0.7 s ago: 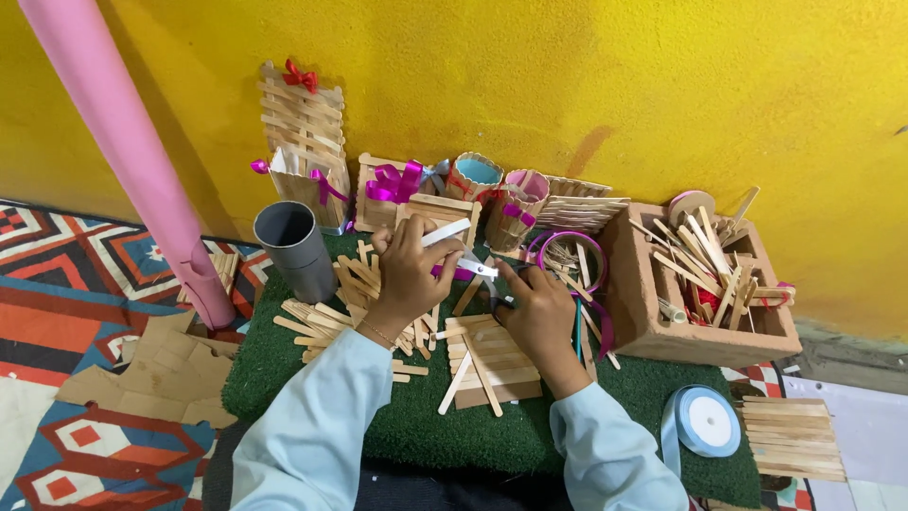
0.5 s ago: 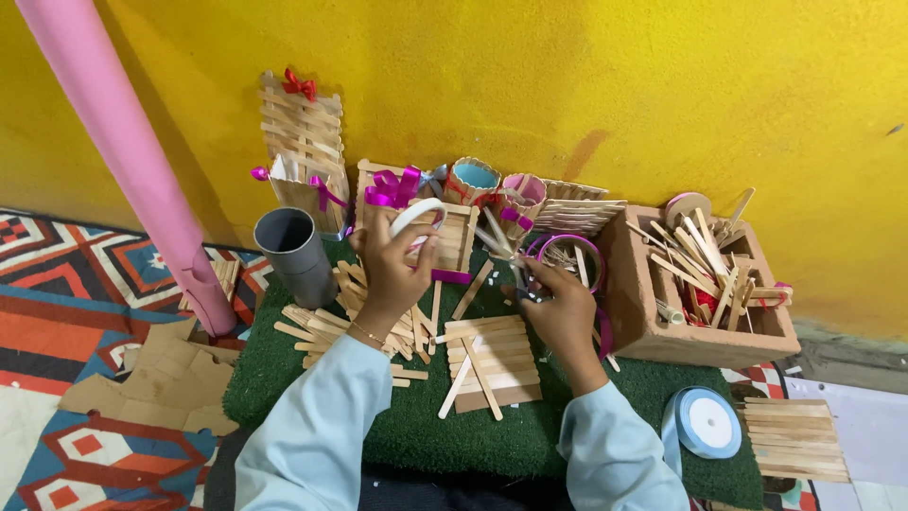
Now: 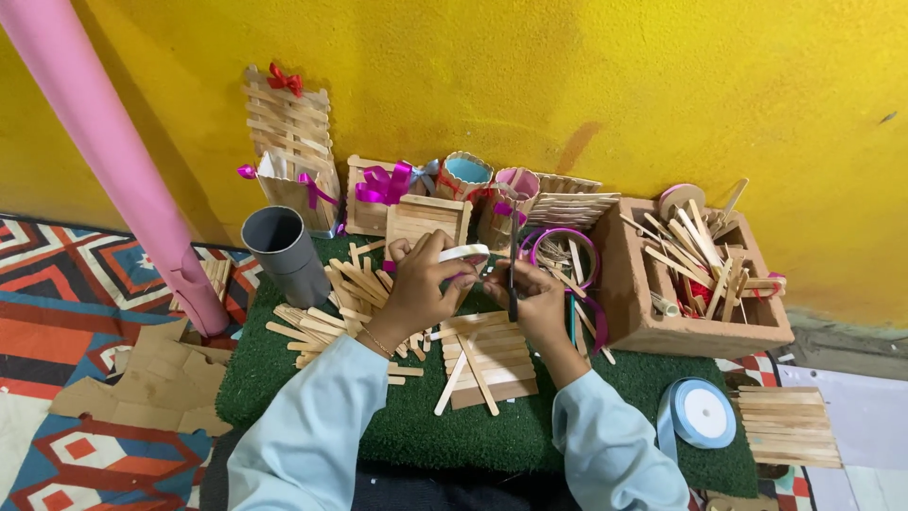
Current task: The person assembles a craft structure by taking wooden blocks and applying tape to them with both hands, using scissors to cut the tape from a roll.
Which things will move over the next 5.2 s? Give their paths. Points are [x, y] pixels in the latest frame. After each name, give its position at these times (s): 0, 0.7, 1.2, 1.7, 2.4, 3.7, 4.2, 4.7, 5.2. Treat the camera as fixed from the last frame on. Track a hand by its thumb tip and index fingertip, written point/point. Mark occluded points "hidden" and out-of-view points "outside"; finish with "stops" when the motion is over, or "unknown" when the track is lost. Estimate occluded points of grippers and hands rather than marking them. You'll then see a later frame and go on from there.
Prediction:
white tape roll: [463, 258] [424, 236] [423, 236] [421, 236] [415, 230] [397, 222] [430, 244] [465, 283] [461, 278]
black-handled scissors: [512, 270] [498, 277] [499, 277] [493, 281] [504, 280] [510, 295] [527, 269] stops
wooden craft stick: [454, 331] [454, 331] [454, 331] [454, 331] [454, 331] [459, 337] [471, 318] stops
left hand: [477, 275]/[468, 276] [442, 247]/[452, 241] [440, 246]/[447, 242] [439, 247]/[445, 244] [432, 241]/[441, 235] [388, 219]/[381, 180] [440, 251]/[431, 219] [472, 287]/[467, 277] [471, 277]/[475, 274]
right hand: [479, 290]/[493, 261] [499, 316]/[500, 291] [502, 316]/[500, 295] [501, 319]/[505, 294] [520, 314]/[516, 289] [495, 326]/[497, 302] [504, 294]/[516, 267] [480, 286]/[499, 266] [485, 278]/[505, 260]

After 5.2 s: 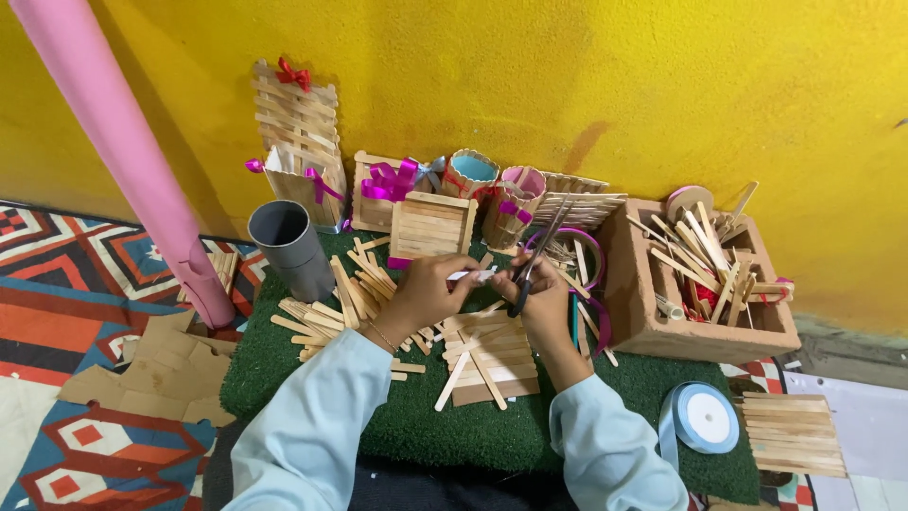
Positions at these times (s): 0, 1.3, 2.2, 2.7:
white tape roll: [465, 275] [432, 255] stops
black-handled scissors: [531, 264] [473, 285] stops
left hand: [476, 275]/[479, 272] [449, 245]/[449, 249] [453, 250]/[454, 254] [455, 250]/[456, 254]
right hand: [490, 275]/[510, 259] [453, 306]/[462, 303] [457, 302]/[464, 302] [459, 300]/[465, 307]

